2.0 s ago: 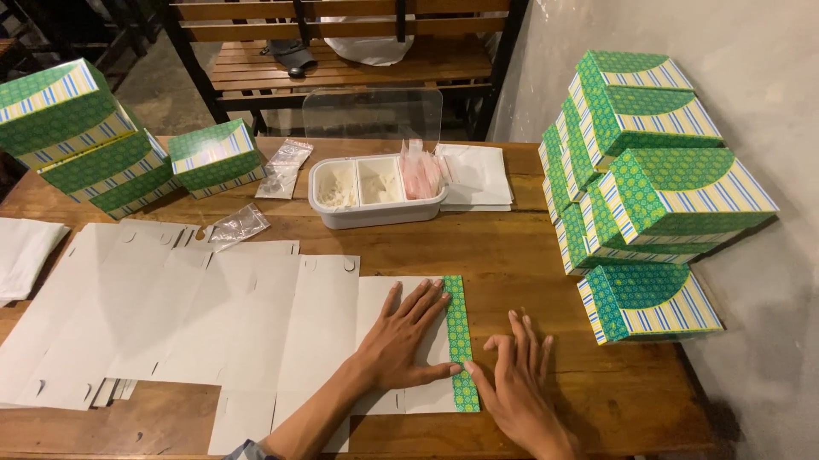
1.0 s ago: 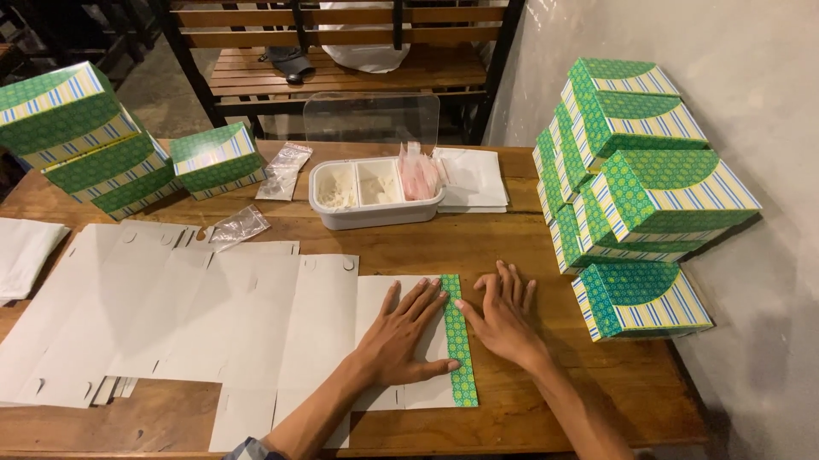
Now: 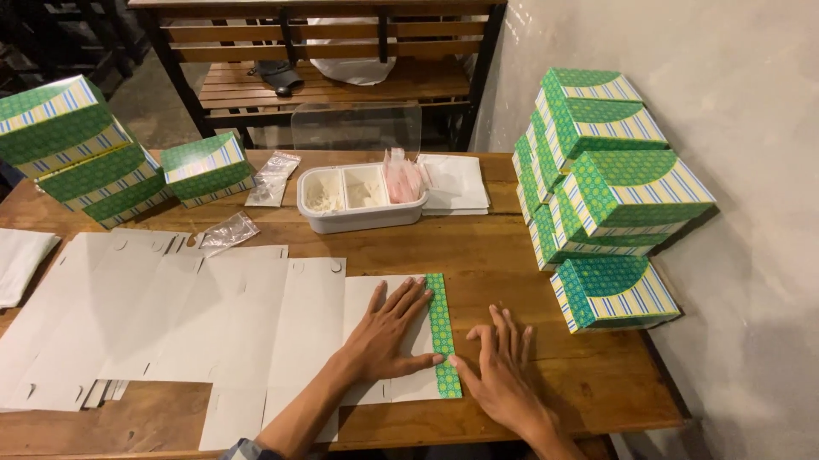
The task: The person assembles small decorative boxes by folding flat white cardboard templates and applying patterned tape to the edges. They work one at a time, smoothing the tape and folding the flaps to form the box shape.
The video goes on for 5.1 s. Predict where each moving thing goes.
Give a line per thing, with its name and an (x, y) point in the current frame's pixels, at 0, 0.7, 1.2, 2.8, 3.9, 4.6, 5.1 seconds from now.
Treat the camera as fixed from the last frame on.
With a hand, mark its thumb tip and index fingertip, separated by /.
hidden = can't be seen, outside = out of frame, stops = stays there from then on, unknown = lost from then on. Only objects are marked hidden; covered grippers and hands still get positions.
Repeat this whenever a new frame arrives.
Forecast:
flat cardboard box template, white inside and green patterned outside: (339, 340) (339, 346) (338, 344) (330, 335) (364, 344) stops
left hand: (442, 361)/(431, 291) (412, 336)/(408, 293) outside/(262, 385) unknown
right hand: (453, 358)/(471, 344) (457, 378)/(446, 361) (472, 336)/(428, 329) (499, 328)/(490, 326) (476, 324)/(472, 315) (454, 368)/(453, 328) (478, 366)/(474, 361)

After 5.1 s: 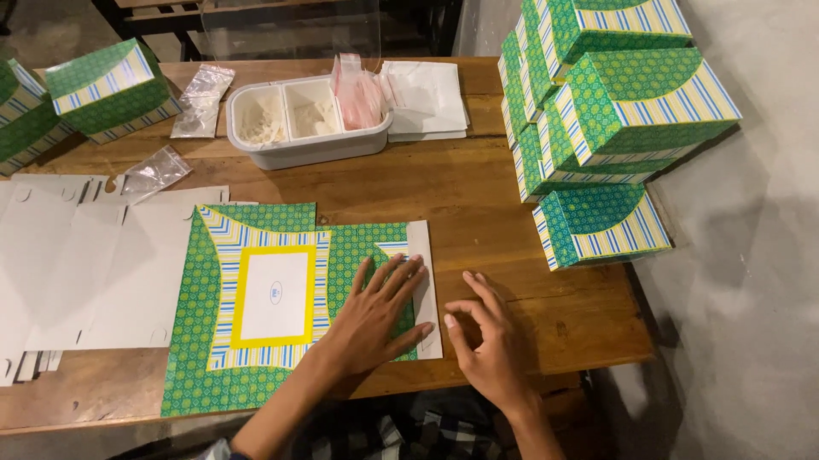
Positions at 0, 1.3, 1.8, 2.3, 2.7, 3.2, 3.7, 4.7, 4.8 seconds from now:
left hand: (432, 326)/(426, 267) (432, 329)/(416, 261) (430, 328)/(416, 260) (427, 326)/(417, 255) (427, 329)/(414, 255) (431, 331)/(415, 258) (431, 330)/(417, 261) (422, 326)/(416, 248) (422, 325)/(415, 245)
right hand: (449, 317)/(446, 311) (422, 240)/(443, 236) (426, 270)/(446, 256) (434, 313)/(453, 299) (435, 313)/(454, 291) (426, 262)/(454, 220) (425, 234)/(447, 202) (436, 328)/(460, 284) (435, 319)/(466, 273)

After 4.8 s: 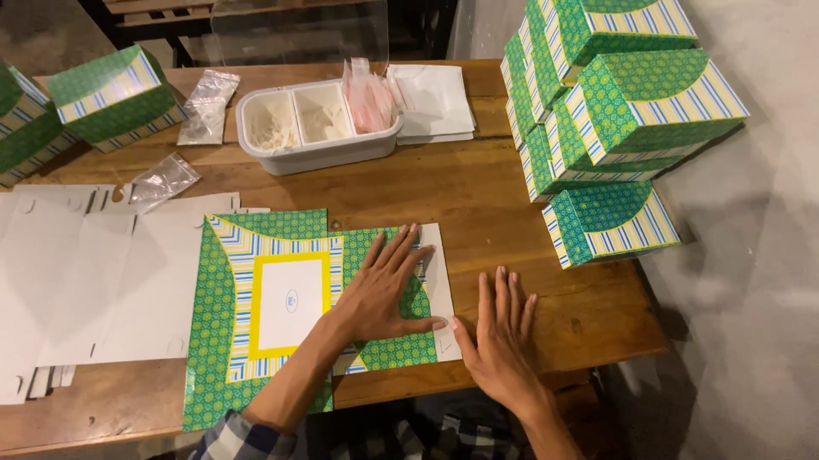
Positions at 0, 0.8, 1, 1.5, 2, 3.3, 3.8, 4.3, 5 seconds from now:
flat cardboard box template, white inside and green patterned outside: (331, 302) (334, 299) (334, 300) (336, 303) (333, 308) (336, 332) (330, 334) (317, 347) (385, 242)
left hand: (443, 326)/(433, 246) (450, 330)/(439, 249) (451, 329)/(438, 248) (447, 328)/(438, 249) (445, 332)/(439, 250) (358, 345)/(350, 303) outside/(240, 408) unknown
right hand: (454, 319)/(483, 272) (440, 235)/(464, 201) (442, 252)/(464, 215) (455, 319)/(479, 272) (448, 273)/(466, 233) (456, 338)/(449, 291) (457, 310)/(431, 310) (473, 304)/(472, 282) (420, 347)/(418, 360)

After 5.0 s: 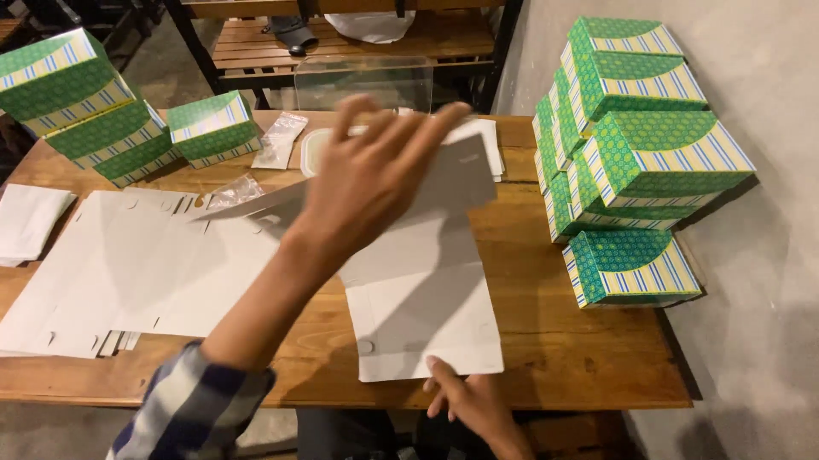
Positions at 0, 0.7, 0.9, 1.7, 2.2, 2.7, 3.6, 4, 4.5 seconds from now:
flat cardboard box template, white inside and green patterned outside: (407, 245) (424, 267) (424, 254) (417, 265) (415, 264) (415, 267) (396, 242) stops
left hand: (421, 140)/(459, 110) (478, 232)/(510, 206) (469, 326)/(464, 292) (429, 355)/(430, 342) (425, 391)/(437, 372) (349, 219)/(331, 204) (341, 196)/(318, 164) (428, 360)/(425, 332) (422, 327)/(421, 318)
right hand: (433, 361)/(430, 375) (447, 370)/(449, 398) (446, 367)/(451, 396) (502, 361)/(501, 383) (495, 365)/(495, 363) (485, 376)/(485, 368) (460, 338)/(461, 330) (462, 337)/(462, 331) (463, 339)/(466, 316)

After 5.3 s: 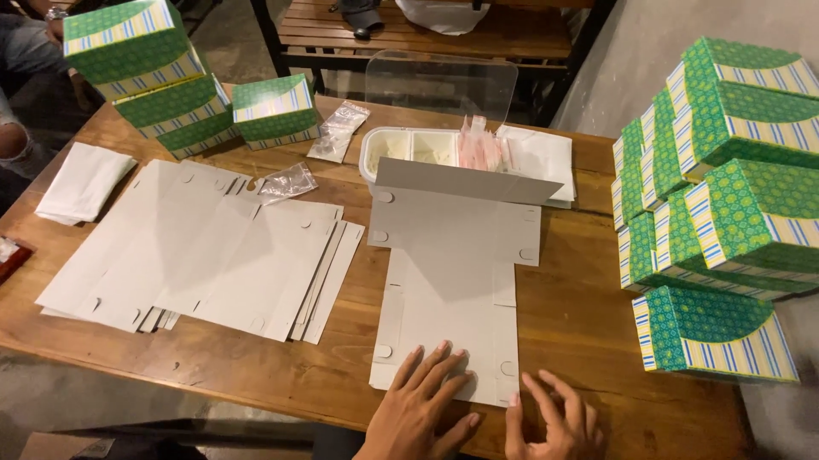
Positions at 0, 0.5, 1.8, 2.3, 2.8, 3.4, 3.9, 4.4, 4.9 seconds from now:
left hand: (479, 418)/(470, 378) (480, 414)/(475, 373) (476, 417)/(486, 383) (477, 416)/(487, 382) (481, 411)/(487, 380) (481, 401)/(485, 380) (480, 399)/(486, 379) (478, 400)/(484, 381) (475, 405)/(483, 382)
right hand: (516, 396)/(522, 378) (502, 411)/(502, 383) (493, 399)/(507, 361) (492, 372)/(515, 334) (493, 401)/(509, 363) (492, 362)/(515, 326) (496, 396)/(511, 359) (494, 388)/(512, 350) (492, 380)/(504, 346)

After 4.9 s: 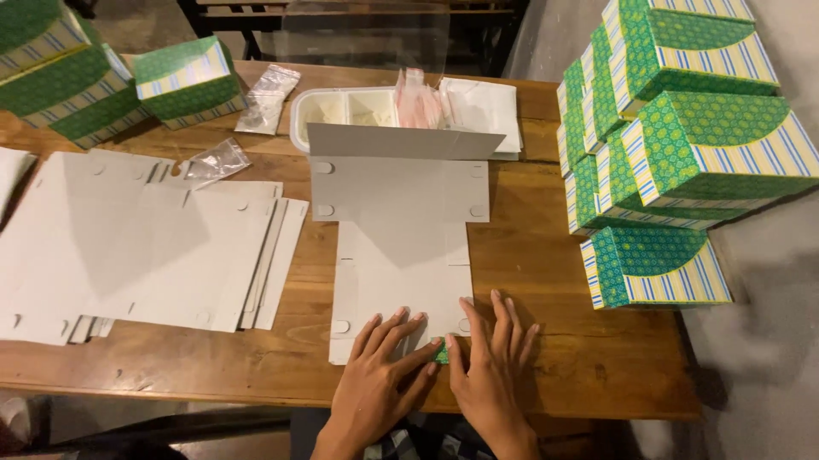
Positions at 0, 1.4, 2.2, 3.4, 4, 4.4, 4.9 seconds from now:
left hand: (434, 365)/(441, 342) (369, 381)/(368, 363) (362, 334)/(365, 317) (358, 348)/(366, 325) (357, 357)/(368, 322) (357, 361)/(367, 329) (359, 357)/(350, 343)
right hand: (451, 339)/(460, 304) (387, 351)/(409, 356) (381, 351)/(413, 357) (382, 350)/(413, 358) (394, 348)/(413, 356) stops

